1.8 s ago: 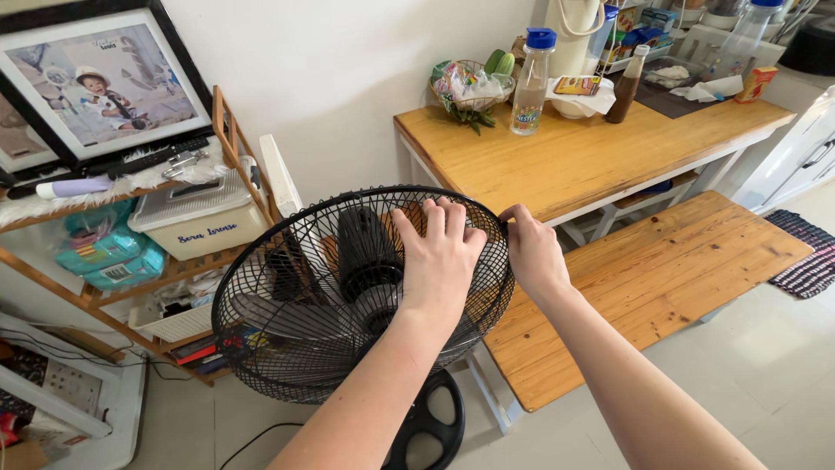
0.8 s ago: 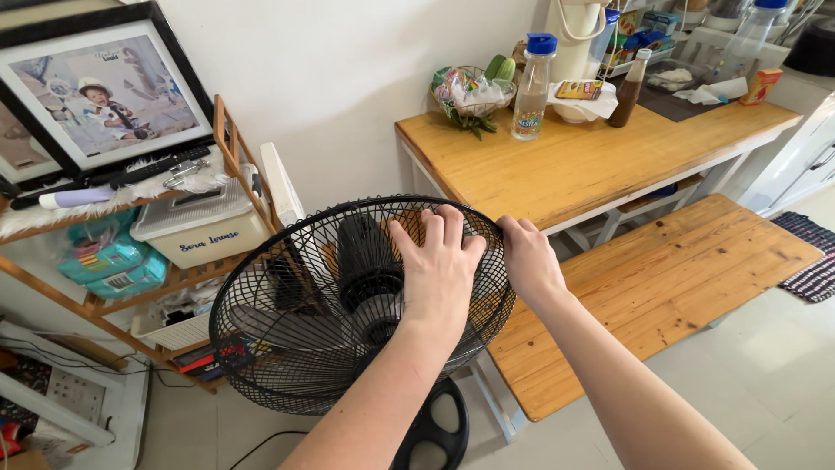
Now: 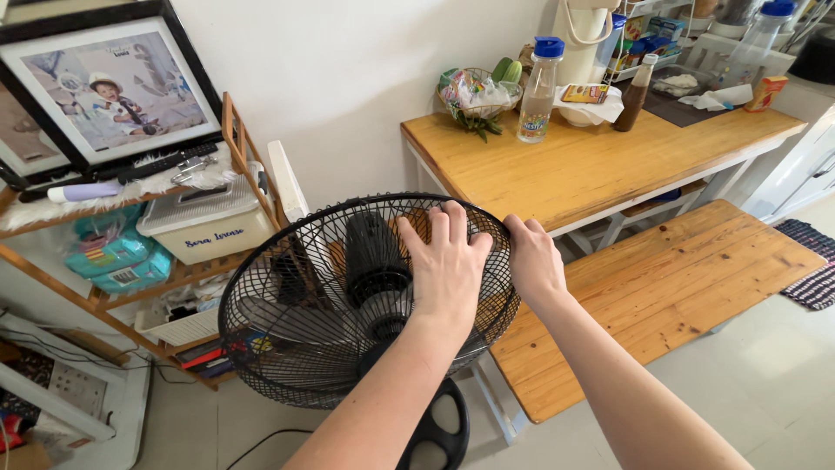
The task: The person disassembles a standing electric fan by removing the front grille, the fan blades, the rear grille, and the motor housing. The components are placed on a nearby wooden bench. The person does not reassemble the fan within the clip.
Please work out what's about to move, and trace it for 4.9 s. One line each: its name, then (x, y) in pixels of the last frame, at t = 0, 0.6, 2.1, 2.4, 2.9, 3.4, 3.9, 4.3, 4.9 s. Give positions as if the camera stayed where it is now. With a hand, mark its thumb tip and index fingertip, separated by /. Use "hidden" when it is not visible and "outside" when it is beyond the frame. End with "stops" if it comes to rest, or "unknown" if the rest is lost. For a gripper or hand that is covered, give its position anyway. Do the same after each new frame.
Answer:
black wire front fan grille: (369, 313) (367, 314) (360, 308) (366, 303) (363, 298) (355, 298) (366, 295) (392, 287) (416, 284)
left hand: (464, 258)/(468, 237) (467, 259)/(470, 240) (499, 363)/(510, 339) (493, 365)/(504, 342) (485, 367)/(500, 341) (489, 374)/(502, 346) (481, 383)/(496, 349) (430, 386)/(436, 363) (331, 404)/(323, 394)
right hand: (515, 235)/(507, 227) (514, 232)/(508, 225) (503, 365)/(513, 347) (488, 354)/(504, 337) (498, 342)/(495, 330) (507, 327)/(505, 317) (486, 351)/(513, 331) (481, 363)/(469, 348) (431, 390)/(411, 385)

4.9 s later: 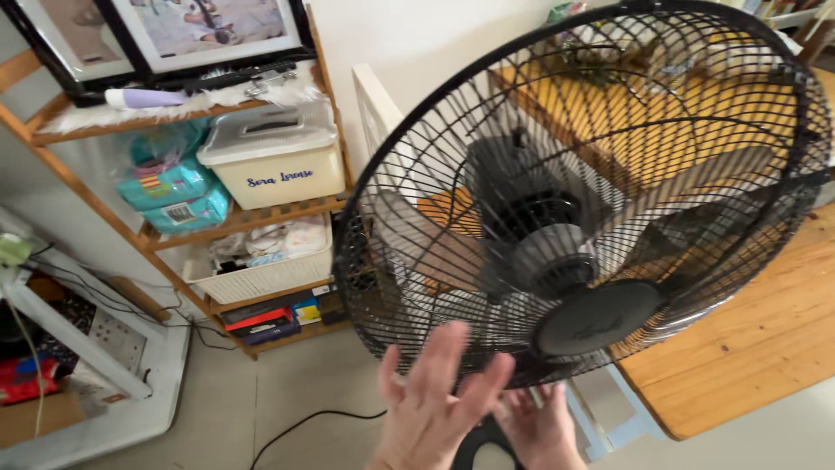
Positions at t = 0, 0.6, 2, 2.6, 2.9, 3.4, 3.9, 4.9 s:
black wire front fan grille: (581, 228) (575, 223) (573, 256) (581, 241) (577, 245) (562, 246) (564, 220) (601, 227)
left hand: (487, 373)/(501, 352) (472, 372)/(371, 348) (484, 379)/(395, 340) (494, 374)/(398, 341) (494, 374)/(399, 343) (489, 375)/(392, 344) (476, 371)/(382, 339) (356, 283)/(357, 258)
right hand: (560, 381)/(529, 371) (503, 389)/(488, 385) (471, 342)/(452, 337) (467, 348)/(451, 345) (465, 358)/(451, 360) (466, 372)/(455, 370) (457, 413)/(453, 404) (477, 304)/(455, 224)

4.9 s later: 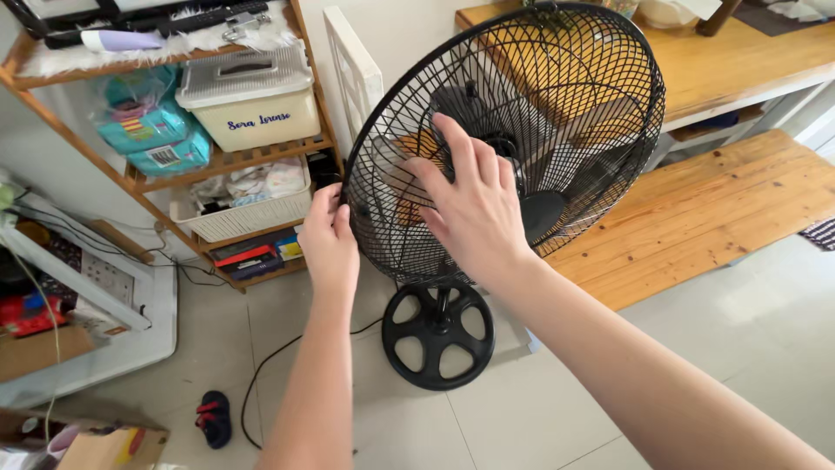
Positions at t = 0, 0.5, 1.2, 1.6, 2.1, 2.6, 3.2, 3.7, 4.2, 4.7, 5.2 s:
black wire front fan grille: (511, 159) (512, 155) (517, 166) (510, 166) (518, 174) (530, 183) (524, 178) (571, 242) (668, 260) (730, 264) (665, 267)
left hand: (340, 208)/(339, 189) (332, 213)/(344, 182) (466, 174)/(437, 134) (466, 189)/(455, 120) (450, 192)/(461, 118) (458, 204)/(462, 137) (447, 202)/(445, 141) (501, 261)/(500, 211) (595, 269)/(596, 221) (671, 299)/(692, 266) (634, 293)/(642, 293)
right hand: (428, 214)/(411, 158) (428, 208)/(411, 141) (492, 185)/(549, 100) (572, 157)/(618, 60) (571, 101)/(616, 65) (581, 100)/(626, 77) (578, 97)/(639, 76) (619, 173)/(677, 144) (718, 226)/(766, 194) (823, 243)/outside (722, 293)/(751, 302)

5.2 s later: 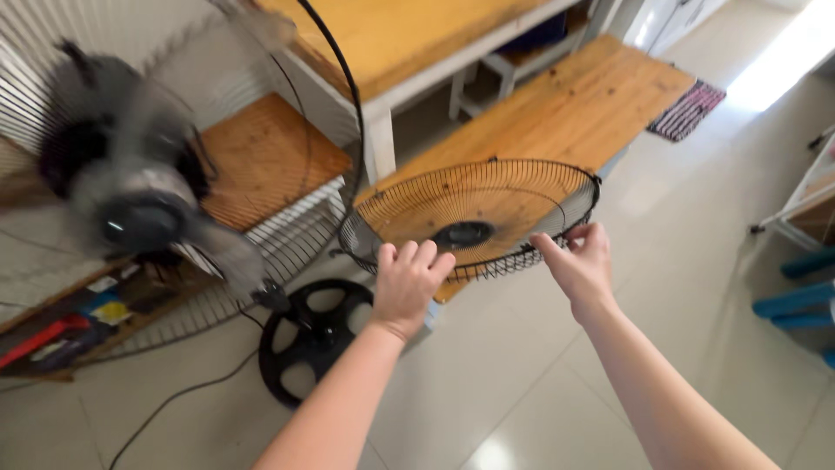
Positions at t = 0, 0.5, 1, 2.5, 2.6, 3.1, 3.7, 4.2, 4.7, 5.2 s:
black wire front fan grille: (467, 225) (459, 240) (455, 235) (448, 246) stops
translucent three-blade fan propeller: (137, 206) (137, 206) (137, 206) (105, 205) (95, 201) (97, 204) (97, 208) (85, 207) (81, 208) (100, 209)
round black blade cap nut: (141, 221) (141, 221) (141, 221) (110, 227) (107, 221) (116, 223) (129, 228) (152, 221) (97, 231) (78, 238)
left hand: (435, 269)/(444, 267) (433, 323)/(441, 317) (430, 335)/(436, 328) (109, 267)/(95, 252) (94, 264)/(84, 248) (41, 246)/(90, 244) (45, 250)/(96, 248) (40, 253)/(92, 245) (45, 254)/(92, 248) (66, 252)/(110, 250)
right hand: (535, 237)/(570, 237) (530, 294)/(553, 296) (520, 298)/(526, 302) (97, 266)/(125, 211) (80, 260)/(116, 208) (89, 253)/(115, 224) (92, 225)/(145, 231) (136, 254)/(187, 256) (74, 276)/(96, 229) (50, 280)/(77, 234)

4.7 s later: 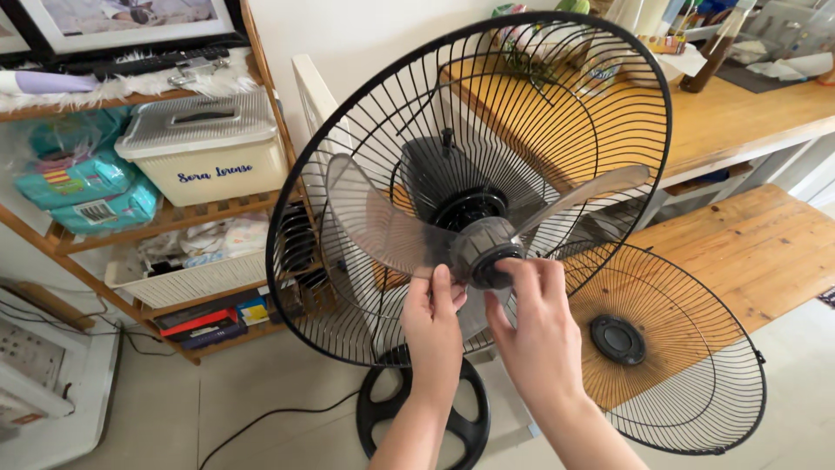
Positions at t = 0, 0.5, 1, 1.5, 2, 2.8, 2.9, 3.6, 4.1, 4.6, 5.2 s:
translucent three-blade fan propeller: (487, 249) (484, 249) (482, 248) (484, 247) (489, 249) (489, 253) (489, 253) (481, 265) stops
round black blade cap nut: (497, 268) (496, 268) (495, 267) (494, 264) (499, 266) (510, 287) (510, 287) (598, 330) (608, 391) (607, 388) (616, 387)
left hand: (441, 271)/(457, 274) (438, 272)/(454, 277) (435, 270)/(452, 274) (438, 270)/(453, 272) (441, 271)/(458, 276) (441, 277)/(456, 280) (440, 279)/(454, 279) (511, 320)/(498, 317) (579, 369)/(579, 370) (569, 372)/(569, 373) (550, 368)/(554, 368)
right hand: (487, 295)/(509, 268) (485, 295)/(511, 270) (489, 296)/(501, 269) (489, 284)/(525, 270) (494, 291)/(519, 262) (500, 302)/(523, 272) (504, 305)/(526, 266) (587, 340)/(613, 322) (601, 398)/(615, 392) (598, 398)/(615, 394) (615, 340)/(632, 331)

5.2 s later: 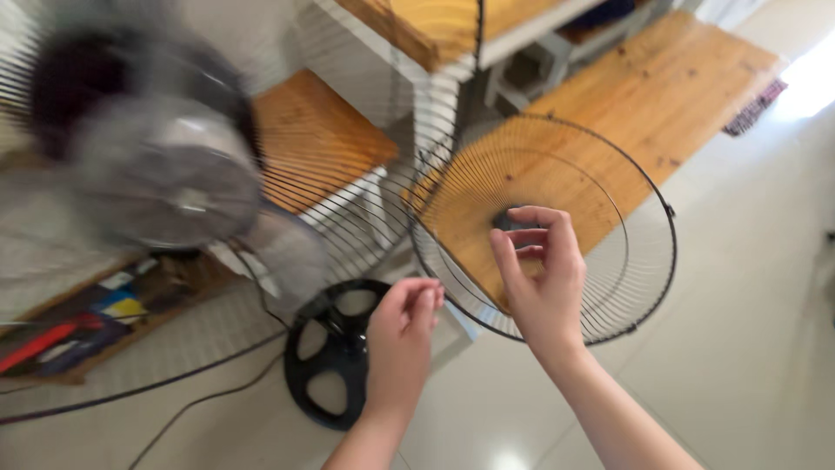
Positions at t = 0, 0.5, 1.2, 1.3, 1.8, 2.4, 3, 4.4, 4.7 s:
translucent three-blade fan propeller: (172, 183) (172, 183) (208, 181) (210, 184) (274, 244) (474, 286) (563, 257) (526, 231) (521, 215)
left hand: (429, 290)/(437, 287) (195, 264)/(167, 243) (94, 230)/(155, 210) (92, 236)/(154, 213) (164, 304)/(216, 272) (436, 326)/(426, 313) (544, 324)/(562, 298) (450, 309)/(465, 279) (338, 258)/(340, 244)
right hand: (496, 235)/(516, 217) (231, 205)/(303, 114) (264, 205)/(283, 135) (269, 210)/(285, 143) (318, 269)/(328, 168) (517, 298)/(494, 231) (587, 289)/(572, 289) (528, 249)/(554, 231) (479, 212)/(508, 181)

